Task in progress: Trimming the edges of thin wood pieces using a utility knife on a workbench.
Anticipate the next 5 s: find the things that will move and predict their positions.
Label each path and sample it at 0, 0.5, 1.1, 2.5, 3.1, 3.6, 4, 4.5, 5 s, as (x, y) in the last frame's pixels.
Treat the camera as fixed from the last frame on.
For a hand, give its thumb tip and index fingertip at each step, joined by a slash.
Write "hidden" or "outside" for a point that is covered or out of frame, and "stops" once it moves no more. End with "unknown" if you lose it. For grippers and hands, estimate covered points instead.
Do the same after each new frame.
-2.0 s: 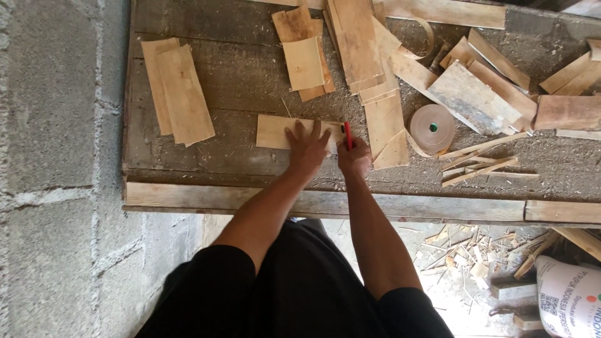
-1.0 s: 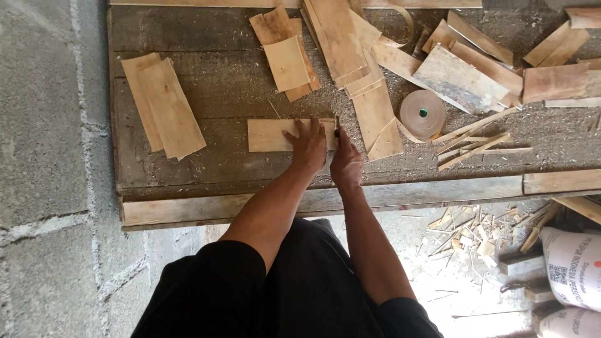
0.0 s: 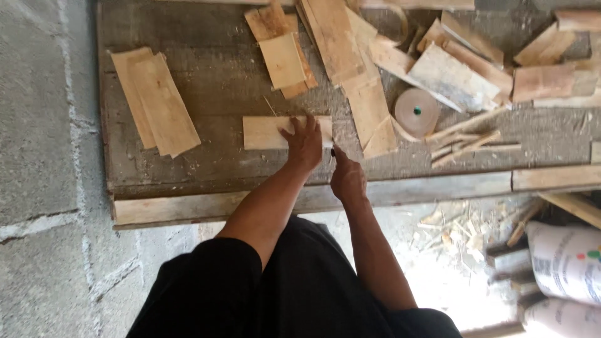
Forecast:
red utility knife: (333, 152) (356, 161) stops
long pale wood strip: (286, 132) (287, 135) (295, 143) (374, 124) (376, 126) (378, 124) (351, 123) (325, 123) (323, 123)
tan rectangular veneer sheet: hidden hidden (278, 144) (172, 117) stops
small square veneer piece: (283, 61) (283, 61) (283, 61) (283, 61) (288, 71) (305, 104) (322, 137) (312, 143) (309, 144)
left hand: (309, 143)/(313, 120) (311, 145)/(310, 124) (318, 162)/(327, 153) (178, 119)/(163, 117) (284, 91)/(272, 85) (294, 125)/(292, 123) (304, 154)/(306, 148) (303, 160)/(303, 155) (304, 157)/(303, 153)
right hand: (339, 166)/(333, 149) (361, 181)/(355, 156) (320, 188)/(333, 143) (349, 163)/(390, 149) (350, 163)/(391, 151) (351, 161)/(389, 149) (328, 168)/(374, 147) (317, 163)/(341, 140) (314, 165)/(341, 140)

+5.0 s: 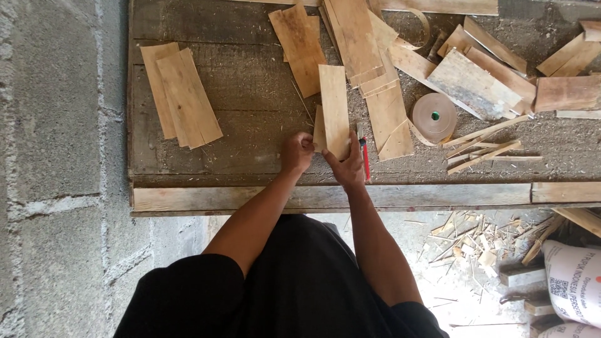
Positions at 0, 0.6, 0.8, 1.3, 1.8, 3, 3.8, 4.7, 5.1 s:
long pale wood strip: (335, 112) (333, 133) (334, 133) (333, 132) (331, 133) (327, 132) stops
left hand: (315, 146)/(314, 142) (315, 143)/(312, 138) (314, 144)/(312, 134) (312, 140)/(312, 132) (318, 140)/(313, 131) (311, 142)/(308, 136) (305, 140)/(306, 127) (313, 136)/(311, 120) (321, 128)/(320, 123)
right hand: (323, 152)/(352, 131) (322, 166)/(355, 145) (321, 166)/(354, 146) (340, 162)/(352, 143) (338, 161)/(347, 144) (312, 180)/(343, 143) stops

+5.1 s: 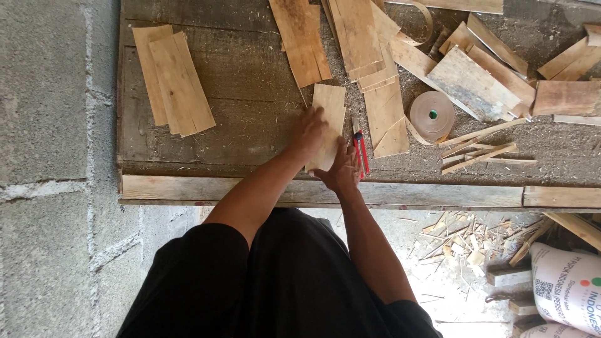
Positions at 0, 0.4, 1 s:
red utility knife: (362, 150) (362, 147) (358, 135)
left hand: (320, 124)/(319, 118) (320, 146)/(321, 130) (321, 140)/(335, 117)
right hand: (310, 175)/(342, 137) (320, 171)/(344, 137) (361, 143)/(363, 146)

